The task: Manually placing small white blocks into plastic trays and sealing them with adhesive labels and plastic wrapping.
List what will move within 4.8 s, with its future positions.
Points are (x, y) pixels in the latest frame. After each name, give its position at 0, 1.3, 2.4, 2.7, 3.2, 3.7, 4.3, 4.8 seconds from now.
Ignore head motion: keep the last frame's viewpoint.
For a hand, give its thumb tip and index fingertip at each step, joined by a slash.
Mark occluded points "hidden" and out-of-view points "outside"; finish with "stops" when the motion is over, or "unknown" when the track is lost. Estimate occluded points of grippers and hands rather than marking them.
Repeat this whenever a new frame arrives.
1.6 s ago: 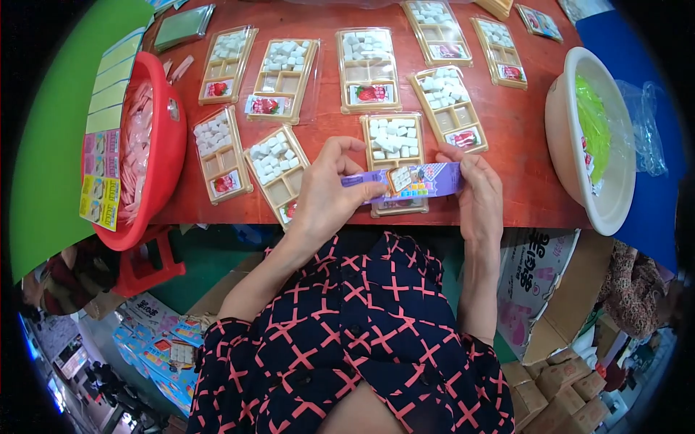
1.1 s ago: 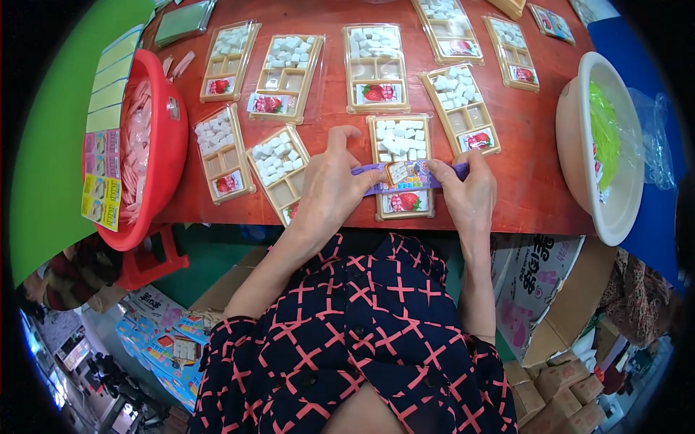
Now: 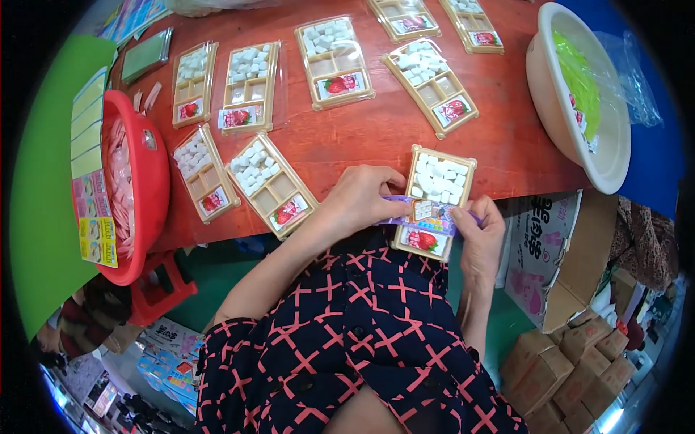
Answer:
tan plastic tray of white blocks: (432, 203) (468, 230) (412, 98) outside stops
purple adhesive label: (428, 214) (430, 243) (420, 116) outside stops
sheet of colourful adhesive labels: (90, 165) (90, 165) (90, 165) (90, 165) (119, 150) (113, 156) (116, 152) (128, 154)
left hand: (406, 208)/(396, 199) (417, 230)/(425, 202) (385, 161)/(364, 119) (261, 172)/(247, 143) (96, 220)/(85, 224) (69, 235)/(62, 228) (57, 228)/(62, 231) (58, 221)/(68, 215)
right hand: (452, 208)/(476, 222) (481, 192)/(469, 192) (441, 102)/(441, 73) (521, 3)/outside (196, 24)/(179, 23) (76, 203)/(52, 206) (72, 188)/(52, 210) (71, 180)/(52, 196)

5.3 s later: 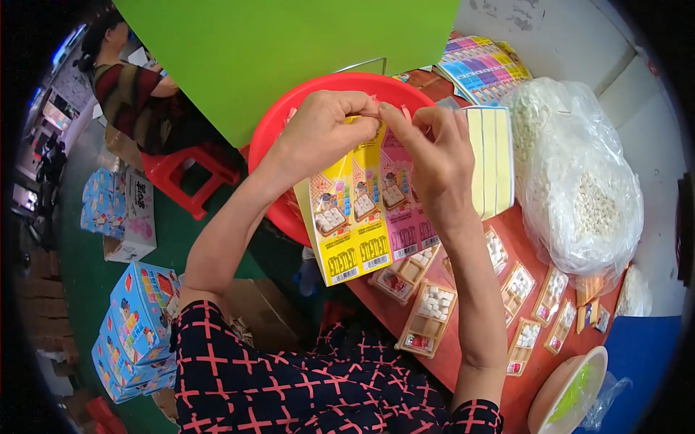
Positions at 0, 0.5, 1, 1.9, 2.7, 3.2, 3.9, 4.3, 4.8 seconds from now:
tan plastic tray of white blocks: (522, 347) (522, 347) (522, 347) (522, 347) (522, 347) (522, 347) (517, 356) (510, 379) (509, 379)
sheet of colourful adhesive labels: (415, 184) (421, 208) (418, 216) (423, 207) (436, 188) (340, 71) (447, 177) stops
pink adhesive label: (396, 193) (401, 209) (413, 231) (418, 227) (427, 231) (535, 369) (498, 404) (497, 396) (486, 394)
pink adhesive label: (421, 206) (427, 208) (435, 239) hidden hidden hidden (457, 172) stops
left hand: (373, 129)/(378, 124) (388, 144)/(394, 144) (398, 182)/(393, 183) (402, 184)/(397, 181) (359, 114)/(358, 114) (326, 58)/(323, 39) (502, 365)/(524, 349) (494, 365)/(519, 361) (484, 391)/(492, 375)
right hand: (410, 141)/(394, 113) (429, 154)/(430, 140) (430, 170)/(431, 153) (429, 167)/(436, 147) (422, 159)/(430, 151) (546, 408)/(546, 392) outside (516, 430)/(510, 426) (511, 409)/(509, 410)

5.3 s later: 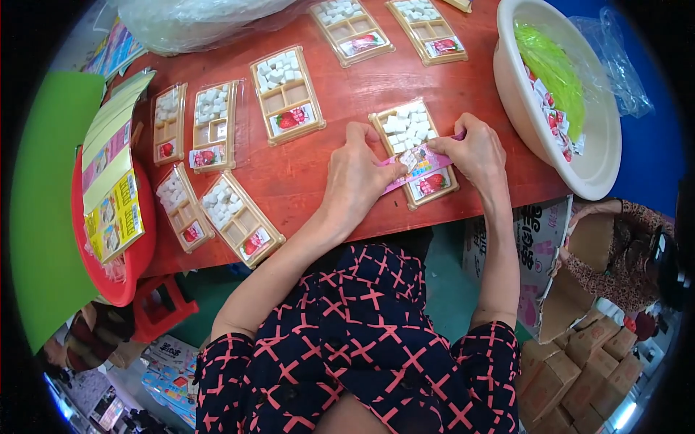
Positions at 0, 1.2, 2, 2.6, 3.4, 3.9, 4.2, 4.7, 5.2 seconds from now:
tan plastic tray of white blocks: (414, 154) (434, 214) (367, 171) (425, 204) (334, 149) outside outside stops
sheet of colourful adhesive labels: (110, 163) (110, 163) (110, 163) (110, 163) (110, 163) (110, 163) (110, 163) (122, 170) (93, 182)
pink adhesive label: (417, 164) (429, 224) (398, 188) (438, 215) (383, 165) (455, 36) outside stops
pink adhesive label: (106, 155) (106, 155) (106, 155) (106, 155) (106, 155) (106, 155) (106, 155) (113, 154) (75, 183)
left hand: (400, 169)/(373, 142) (404, 232)/(396, 214) (367, 220)/(370, 194) (382, 220)/(360, 173) (344, 179)/(343, 157) (209, 209)/(203, 183) (97, 254)/(85, 247) (81, 172)/(82, 166) (45, 208)/(50, 202)
right hand: (434, 144)/(467, 144) (451, 220)/(479, 230) (391, 169)/(409, 137) (431, 163)/(414, 176) (357, 160)/(360, 127) outside (223, 8)/outside (95, 141)/(70, 134) (54, 175)/(32, 182)

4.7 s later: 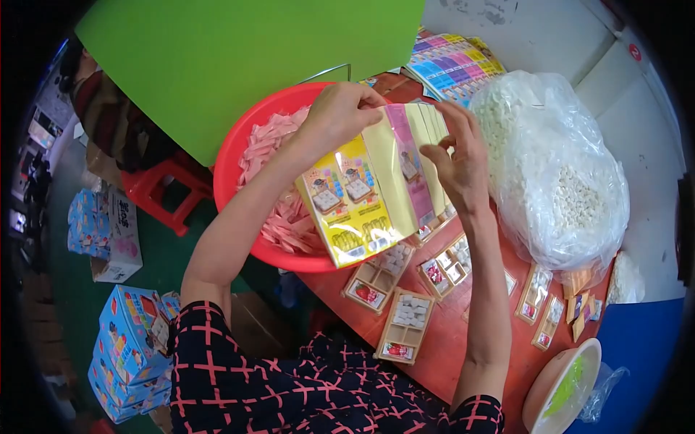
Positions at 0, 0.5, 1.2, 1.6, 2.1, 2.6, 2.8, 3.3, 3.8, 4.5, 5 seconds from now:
tan plastic tray of white blocks: (548, 322) (548, 322) (548, 322) (548, 322) (548, 322) (548, 322) (541, 322) (498, 377) (508, 386) (498, 378) (486, 403)
sheet of colourful adhesive labels: (386, 174) (405, 172) (413, 185) (414, 201) (358, 132) stops
pink adhesive label: (409, 165) (435, 174) (446, 188) (448, 219) (558, 350) (466, 427) outside (465, 415) (464, 408) (482, 377) (467, 401)
left hand: (382, 120)/(381, 112) (409, 117)/(411, 125) (417, 115)/(424, 119) (408, 111)/(404, 104) (232, 48)/(232, 35) (548, 328)/(557, 315) (542, 329)/(557, 307) (489, 379)/(518, 365) (480, 400)/(477, 390) (484, 369)/(492, 349) (475, 392)/(474, 383)
right hand: (431, 146)/(440, 108) (435, 123)/(440, 80) (454, 140)/(436, 111) (507, 150)/(509, 147) (578, 389)/(582, 369) outside/(509, 431) outside (507, 432)/(497, 428) (499, 422)/(492, 423) (499, 380)/(501, 394) (480, 409)/(476, 425)

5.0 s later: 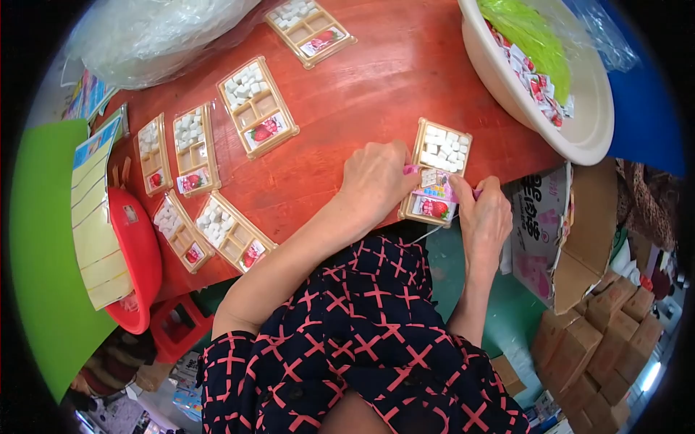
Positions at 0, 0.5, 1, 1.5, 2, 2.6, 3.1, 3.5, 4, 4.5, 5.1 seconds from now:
tan plastic tray of white blocks: (437, 174) (447, 186) (410, 154) (399, 163) (378, 153) (456, 237) (432, 207) (364, 130) (309, 134) (341, 146) (334, 136)
pink adhesive label: (434, 182) (441, 193) (408, 166) (404, 182) (391, 177) (423, 248) (409, 214) (367, 177) (322, 140) (347, 152) (343, 148)
left hand: (414, 174)/(402, 165) (419, 191)/(408, 184) (385, 166)/(377, 162) (379, 185)/(384, 163) (368, 193)/(374, 167) (386, 234)/(387, 213) (390, 206)/(396, 198) (363, 175)/(347, 144) (292, 137)/(297, 116) (328, 148)/(338, 127) (320, 141)/(331, 120)
right hand: (457, 178)/(480, 197) (467, 189)/(492, 202) (433, 156)/(465, 163) (426, 163)/(464, 160) (413, 151)/(451, 124) (468, 201)/(459, 209) (418, 173)/(413, 182) (381, 145)/(372, 120) (396, 183)/(389, 167) (388, 221)/(398, 154) (507, 244)/(519, 223)

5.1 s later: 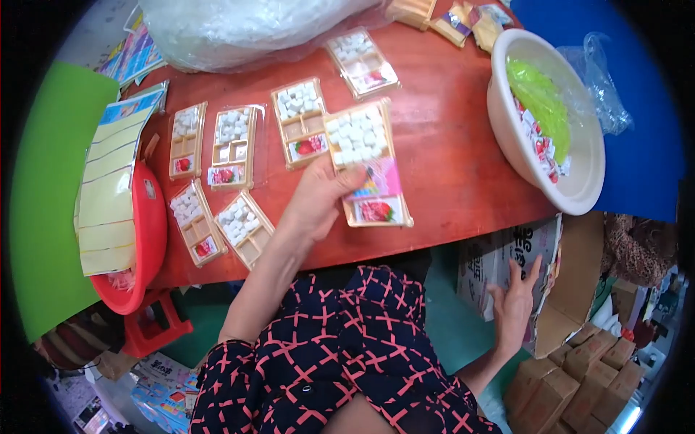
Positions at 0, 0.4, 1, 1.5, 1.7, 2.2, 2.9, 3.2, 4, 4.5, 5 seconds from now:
tan plastic tray of white blocks: (485, 30) (485, 30) (485, 30) (485, 30) (485, 30) (490, 43) (490, 51) (484, 44) (451, 38) (449, 81) (432, 149)
tan plastic tray of white blocks: (368, 166) (362, 172) (362, 108) (467, 19) (465, 15) (456, 15) stops
pink adhesive label: hidden (469, 10) (469, 10) hidden hidden hidden hidden hidden hidden hidden (467, 164)
pink adhesive label: (371, 179) (373, 192) (383, 127) (467, 24) (467, 18) (461, 19) (461, 19) (461, 19) (461, 19) (461, 19) hidden
left hand: (363, 167)/(371, 152) (361, 181)/(355, 153) (347, 161)/(342, 135) (406, 221)/(411, 209) (401, 220)/(406, 211) (394, 218)/(403, 211) (398, 217)/(406, 211) (400, 217)/(407, 210) (465, 121)/(459, 89) (458, 157)/(443, 108) (409, 181)/(414, 160)
right hand: (499, 282)/(511, 263) (467, 279)/(474, 227) (384, 129)/(391, 80) (468, 16)/(479, 2) (472, 12)/outside (484, 40)/(500, 40) (509, 61)/(504, 52) (500, 55)/(495, 41) (498, 45)/(494, 37) (500, 189)/(496, 147) (460, 226)/(458, 208)

